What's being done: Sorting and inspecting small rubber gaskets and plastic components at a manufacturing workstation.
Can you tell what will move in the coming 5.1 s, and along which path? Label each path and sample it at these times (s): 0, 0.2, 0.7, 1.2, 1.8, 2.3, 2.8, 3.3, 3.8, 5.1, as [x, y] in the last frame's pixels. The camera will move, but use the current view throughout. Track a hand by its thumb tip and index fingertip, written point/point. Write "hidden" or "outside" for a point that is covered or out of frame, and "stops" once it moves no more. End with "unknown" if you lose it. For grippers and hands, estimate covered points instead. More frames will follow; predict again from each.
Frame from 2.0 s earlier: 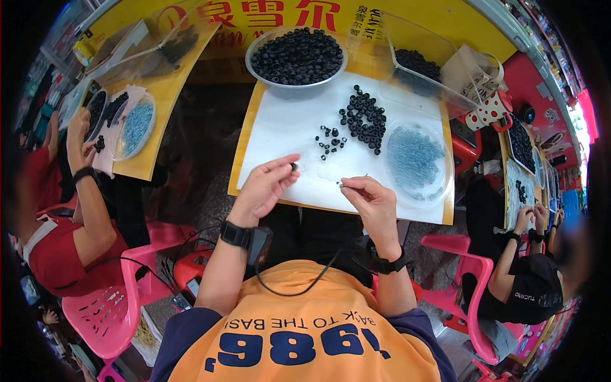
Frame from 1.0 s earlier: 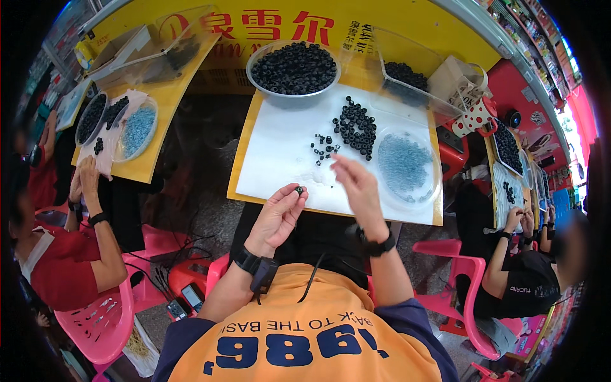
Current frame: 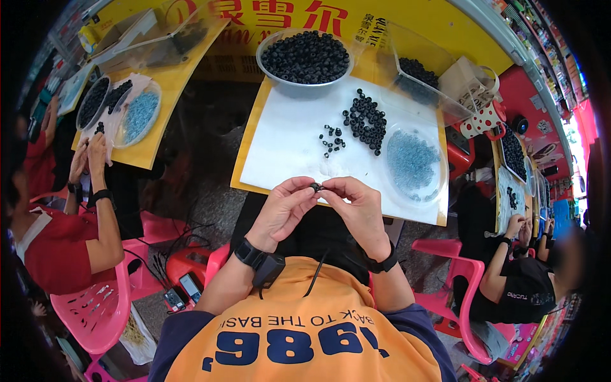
black round plastic cap: [315, 186] [315, 191] [321, 207] [330, 193] hidden hidden hidden hidden hidden hidden
black round plastic cap: hidden hidden hidden hidden [336, 132] [310, 179] [307, 191] [294, 186] [290, 182] [304, 184]
left hand: [307, 188]/[311, 178] [308, 192]/[312, 181] [314, 201]/[316, 189] [317, 200]/[323, 195] [304, 195]/[312, 194] [301, 181]/[307, 176] [299, 190]/[306, 187] [286, 186]/[292, 181] [282, 183]/[288, 176] [295, 186]/[301, 179]
right hand: [324, 193]/[325, 185] [322, 197]/[324, 189] [321, 215]/[318, 196] [333, 199]/[329, 188] [341, 139]/[339, 133] [315, 183]/[308, 169] [322, 184]/[319, 177] [330, 152]/[328, 144] [303, 169]/[300, 168] [357, 157]/[356, 149]

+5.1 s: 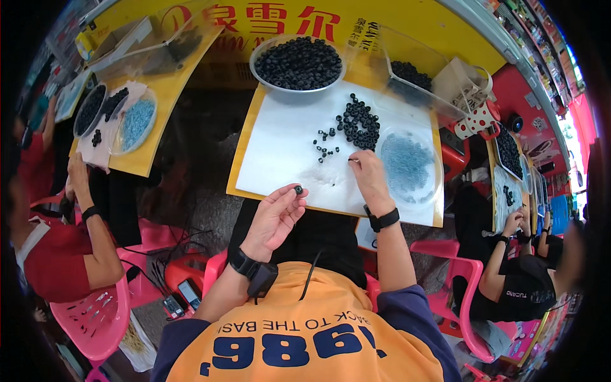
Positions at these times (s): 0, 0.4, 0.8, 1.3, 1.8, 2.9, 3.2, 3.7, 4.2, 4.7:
black round plastic cap: [299, 189] [308, 190] [310, 194] [320, 210] [319, 242] hidden hidden hidden hidden hidden
black round plastic cap: hidden hidden hidden hidden hidden hidden [334, 147] [303, 224] [310, 227] [336, 223]
small black plastic insert: [350, 159] [314, 190] hidden hidden hidden hidden hidden hidden hidden hidden
left hand: [290, 191]/[296, 184] [298, 189]/[305, 183] [302, 195]/[308, 185] [311, 209]/[318, 199] [312, 238]/[312, 222] [300, 223]/[308, 220] [298, 217]/[305, 214] [299, 225]/[302, 215] [304, 227]/[309, 218] [326, 224]/[334, 214]
right hand: [352, 161]/[351, 153] [317, 196]/[316, 185] [315, 203]/[317, 194] [322, 218]/[328, 210] [318, 248]/[315, 236] [331, 130]/[331, 126] [337, 149]/[336, 143] [357, 214]/[359, 200] [426, 174]/[428, 171] [381, 218]/[380, 214]

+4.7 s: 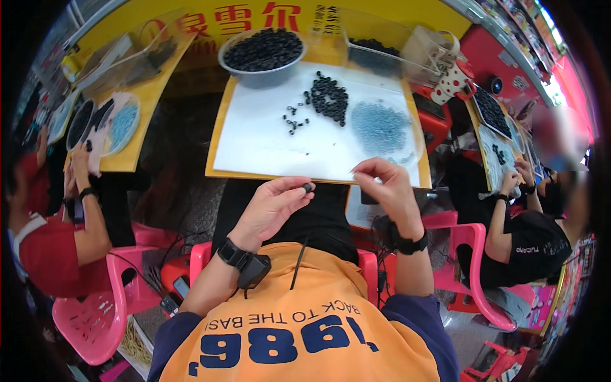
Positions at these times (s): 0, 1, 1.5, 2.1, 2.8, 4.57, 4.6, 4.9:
black round plastic cap: [309, 187] [288, 192] [275, 164] [286, 150] [290, 159] hidden hidden hidden
black round plastic cap: hidden hidden hidden hidden hidden [295, 155] [295, 158] [295, 173]
left hand: [300, 189]/[306, 178] [281, 192]/[289, 183] [265, 166]/[271, 159] [278, 150]/[282, 144] [283, 159]/[286, 151] [287, 153]/[294, 150] [288, 156]/[295, 153] [289, 168]/[295, 165]
right hand: [355, 175]/[354, 172] [291, 190]/[291, 184] [312, 126]/[312, 126] [296, 151]/[296, 145] [291, 161]/[293, 148] [301, 155]/[297, 145] [298, 158]/[295, 147] [401, 140]/[401, 136]

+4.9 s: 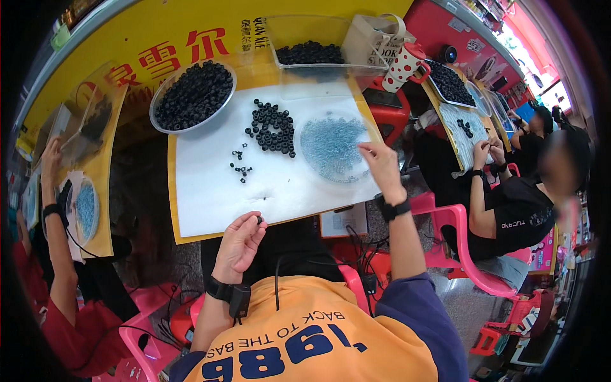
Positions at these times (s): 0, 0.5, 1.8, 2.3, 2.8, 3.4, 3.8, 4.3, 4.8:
black round plastic cap: [259, 220] [265, 221] [259, 214] [251, 212] [243, 212] [240, 212] [247, 219] [255, 230] [262, 239]
small black plastic insert: hidden hidden hidden hidden [254, 168] [245, 212] hidden hidden hidden
tiny translucent blue gasket: hidden [368, 145] [262, 214] hidden hidden hidden hidden hidden hidden
left hand: [251, 217]/[257, 211] [261, 223]/[264, 212] [254, 217]/[257, 205] [245, 216]/[246, 205] [236, 216]/[237, 205] [237, 217]/[235, 207] [243, 222]/[242, 210] [246, 227]/[249, 214] [254, 238]/[258, 223]
right hand: [360, 151]/[359, 146] [368, 148]/[369, 144] [269, 216]/[262, 207] [257, 213]/[248, 199] [256, 170]/[255, 166] [251, 213]/[247, 206] [254, 224]/[253, 215] [257, 236]/[249, 219] [260, 246]/[250, 233]

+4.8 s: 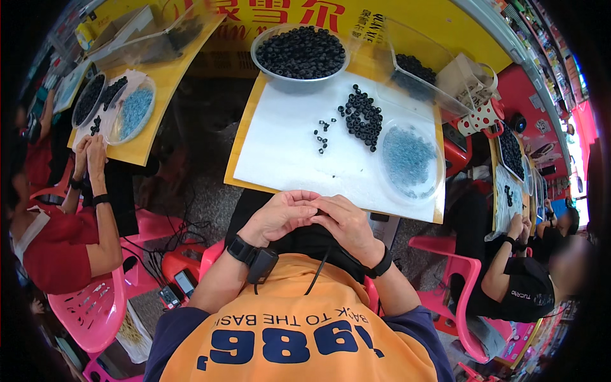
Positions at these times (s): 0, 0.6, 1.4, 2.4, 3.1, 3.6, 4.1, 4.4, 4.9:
black round plastic cap: [319, 212] [320, 194] [317, 193] [320, 213] [315, 195] [314, 198] [316, 204] [317, 217] [320, 215]
left hand: [312, 208]/[318, 196] [311, 190]/[316, 186] [307, 190]/[313, 186] [313, 206]/[314, 192] [308, 192]/[312, 190] [306, 194]/[311, 193] [309, 200]/[313, 194] [312, 212]/[311, 201] [313, 212]/[316, 204]
right hand: [314, 218]/[313, 202] [326, 200]/[328, 191] [326, 201]/[327, 193] [317, 220]/[314, 204] [319, 201]/[322, 192] [321, 204]/[324, 197] [318, 210]/[320, 197] [317, 224]/[312, 206] [316, 221]/[315, 208]

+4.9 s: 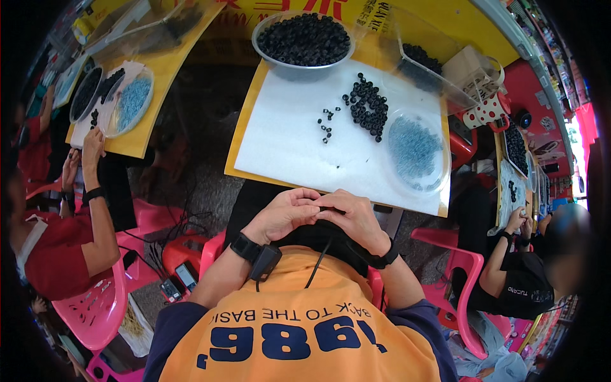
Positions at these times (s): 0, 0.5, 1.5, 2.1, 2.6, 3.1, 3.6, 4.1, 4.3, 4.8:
black round plastic cap: hidden hidden [323, 178] [321, 181] [322, 181] [320, 182] [333, 182] [327, 189] [324, 200] [318, 212]
tiny translucent blue gasket: hidden hidden hidden hidden hidden [436, 161] [424, 159] [393, 178] [378, 187] [330, 213]
left hand: [314, 206]/[318, 197] [305, 188]/[315, 184] [319, 175]/[323, 169] [319, 182]/[323, 172] [318, 180]/[324, 171] [316, 182]/[322, 173] [327, 181]/[333, 172] [318, 188]/[325, 179] [316, 199]/[322, 189] [309, 211]/[318, 201]
right hand: [319, 215]/[317, 202] [392, 91]/[393, 77] [384, 176]/[382, 168] [429, 162]/[432, 158] [436, 168]/[436, 162] [437, 162]/[439, 159] [426, 164]/[427, 159] [336, 194]/[337, 184] [333, 206]/[333, 195] [334, 218]/[334, 211]

